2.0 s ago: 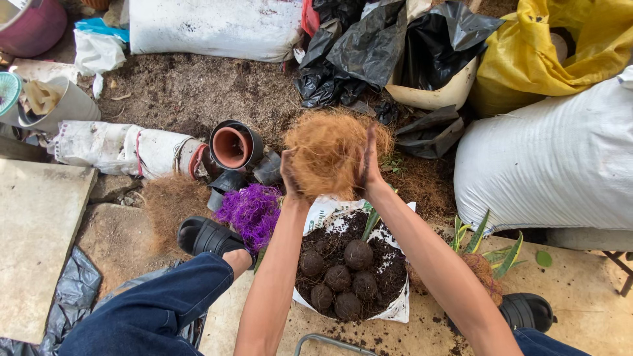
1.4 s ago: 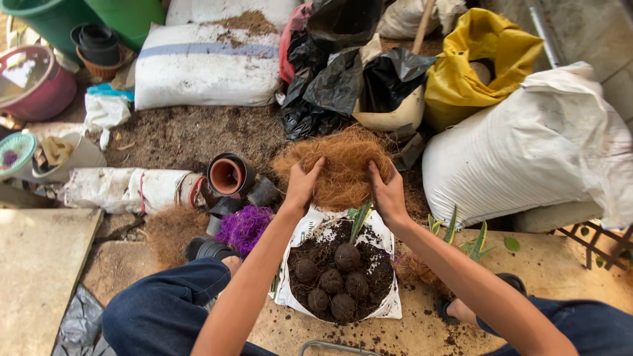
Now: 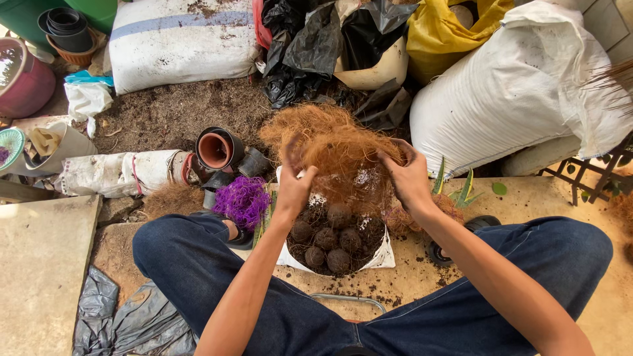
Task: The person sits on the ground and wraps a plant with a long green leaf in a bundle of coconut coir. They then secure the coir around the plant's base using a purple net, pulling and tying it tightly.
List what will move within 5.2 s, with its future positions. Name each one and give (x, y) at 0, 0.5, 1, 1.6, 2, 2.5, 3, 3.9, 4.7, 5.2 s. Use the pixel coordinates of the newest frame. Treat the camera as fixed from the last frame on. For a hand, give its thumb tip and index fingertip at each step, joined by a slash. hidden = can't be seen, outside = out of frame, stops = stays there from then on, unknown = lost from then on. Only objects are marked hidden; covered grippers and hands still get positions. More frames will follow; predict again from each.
bundle of brown coconut coir: (346, 165) (346, 180) (358, 189) (356, 198) (345, 182) (345, 195) (343, 186) (355, 208) (343, 178) (346, 200)
left hand: (314, 166)/(296, 140) (327, 162)/(317, 158) (342, 167)/(326, 166) (335, 167)/(335, 148) (313, 155)/(323, 168) (321, 165)/(308, 156) (326, 172)/(317, 170) (342, 184)/(335, 181) (319, 174)/(309, 166) (330, 177)/(315, 156)
right hand: (377, 154)/(385, 141) (369, 160)/(377, 142) (395, 151)/(409, 143) (376, 153)/(374, 151) (377, 147)/(378, 138) (368, 172)/(383, 160) (370, 164)/(389, 149) (358, 187)/(374, 159) (369, 172)/(370, 159) (371, 178)/(376, 162)

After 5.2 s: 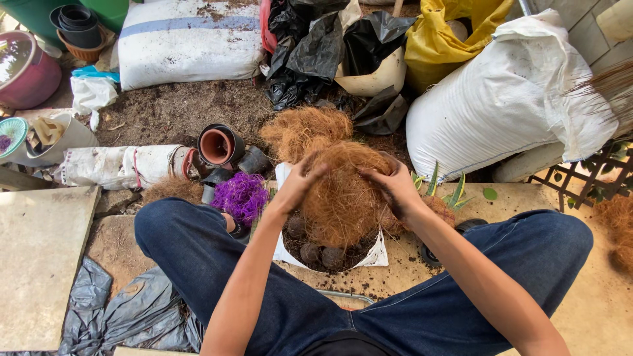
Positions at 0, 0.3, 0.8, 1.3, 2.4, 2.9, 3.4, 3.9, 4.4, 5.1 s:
bundle of brown coconut coir: (342, 195) (349, 200) (348, 206) (338, 161) (347, 181) (358, 180) (353, 200) (361, 201) (346, 170) (348, 192)
left hand: (328, 169)/(314, 151) (342, 173)/(338, 171) (344, 186)/(320, 168) (316, 158)/(300, 160) (311, 164)/(310, 165) (305, 156)/(289, 144) (330, 162)/(325, 163) (337, 172)/(328, 167) (321, 157)/(313, 152) (331, 163)/(326, 163)
right hand: (367, 174)/(372, 160) (372, 167)/(381, 186) (365, 174)/(379, 160) (397, 145)/(382, 152) (370, 162)/(391, 156) (378, 161)/(396, 150) (367, 169)/(381, 156) (367, 165)/(373, 154) (377, 146)/(384, 152) (368, 158)/(372, 150)

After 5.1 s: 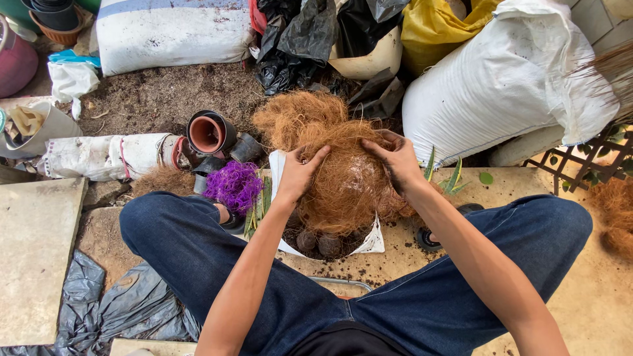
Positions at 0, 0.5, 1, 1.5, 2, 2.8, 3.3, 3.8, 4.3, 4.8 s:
bundle of brown coconut coir: (344, 180) (340, 156) (343, 175) (340, 180) (340, 173) (348, 166) (329, 170) (299, 147) (318, 162) (336, 160)
left hand: (327, 150)/(321, 150) (307, 143)/(306, 141) (328, 157)/(300, 156) (330, 158)/(312, 154) (327, 159)/(311, 156) (252, 142)/(283, 116) (304, 146)/(340, 143) (276, 139)/(304, 131) (284, 151)/(308, 142) (308, 168)/(332, 154)
right hand: (365, 144)/(368, 135) (370, 142)/(365, 138) (372, 143)/(375, 140) (364, 149)/(365, 141) (366, 155)/(380, 128) (381, 134)/(383, 134) (371, 139)/(376, 136) (364, 163)/(342, 152) (354, 153)/(368, 134) (324, 187)/(326, 149)

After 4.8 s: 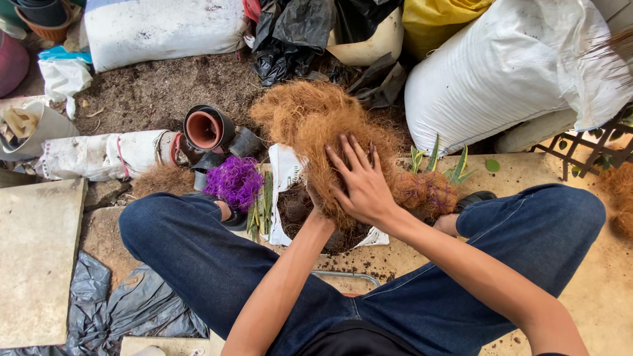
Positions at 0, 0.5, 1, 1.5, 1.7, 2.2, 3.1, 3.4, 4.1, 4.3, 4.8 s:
bundle of brown coconut coir: (338, 153) (334, 156) (330, 153) hidden hidden hidden hidden hidden hidden (284, 153) (273, 145)
long-leafed snake plant with soil ball: hidden hidden hidden hidden hidden (338, 179) (343, 169) (341, 170) (344, 171) (347, 157) (362, 106)
left hand: (309, 162)/(333, 147) (309, 167)/(330, 151) (318, 170)/(338, 161) unknown
right hand: (327, 182)/(327, 143) (320, 193)/(319, 152) (321, 208)/(313, 167) (410, 145)/(372, 121) (422, 117)/(395, 98) (372, 139)/(383, 126) (326, 214)/(338, 193) (325, 212)/(337, 184) (328, 208)/(338, 174) (331, 200)/(341, 163) (351, 169)/(361, 122)

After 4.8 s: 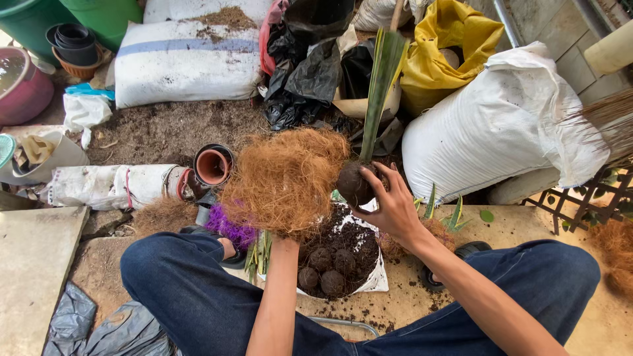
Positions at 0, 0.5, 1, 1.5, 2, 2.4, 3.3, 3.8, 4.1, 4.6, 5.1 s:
bundle of brown coconut coir: (279, 185) (277, 189) (306, 189) (308, 204) (316, 221) (327, 218) (341, 221) (342, 226) (345, 233) (349, 232) (340, 226)
long-leafed snake plant with soil ball: (366, 156) (384, 149) (338, 181) (337, 174) (326, 167) (351, 177) (336, 165) (333, 169) (333, 175) (335, 179) (304, 180)
left hand: (274, 184)/(294, 176) (271, 183)/(292, 175) (309, 194)/(330, 190) (320, 192)/(340, 186) (314, 198)/(333, 193) (316, 207)/(336, 200) (313, 201)/(325, 183) (328, 198)/(331, 189) (338, 201)/(337, 195) (327, 193)/(342, 196) (312, 193)/(327, 192)
right hand: (352, 213)/(365, 170) (363, 206)/(386, 165) (336, 245)/(343, 197) (334, 234)/(347, 177) (369, 207)/(364, 193) (398, 210)/(360, 197) (373, 184)/(363, 168) (344, 212)/(349, 176) (347, 215)/(344, 185) (347, 209)/(348, 195) (411, 188)/(392, 170)

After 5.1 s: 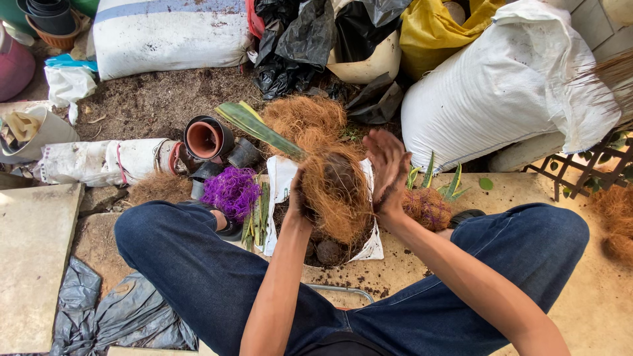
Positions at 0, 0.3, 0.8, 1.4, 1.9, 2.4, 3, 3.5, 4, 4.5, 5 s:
bundle of brown coconut coir: (334, 198) (324, 186) (338, 188) (335, 180) (344, 183) (345, 178) (352, 176) (354, 176) (358, 177) (354, 180) (354, 185)
long-leafed snake plant with soil ball: (295, 151) (281, 151) (306, 164) (284, 155) (300, 168) (303, 170) (317, 167) (320, 170) (337, 146) (329, 149) (336, 152)
left hand: (304, 164)/(321, 164) (288, 162)/(311, 158) (327, 173)/(318, 162) (305, 161)/(298, 154) (322, 177)/(306, 161) (330, 176)/(313, 158) (329, 176)/(328, 164) (346, 173)/(330, 164) (335, 169)/(339, 156) (333, 172)/(322, 162) (334, 169)/(329, 162)
right hand: (406, 157)/(387, 139) (314, 231)/(318, 192) (346, 180)/(363, 144) (379, 196)/(379, 149) (350, 197)/(352, 182) (345, 186)/(365, 148) (356, 172)/(368, 159) (357, 172)/(360, 148) (383, 159)/(366, 154) (382, 178)/(369, 157) (372, 163)/(371, 157)

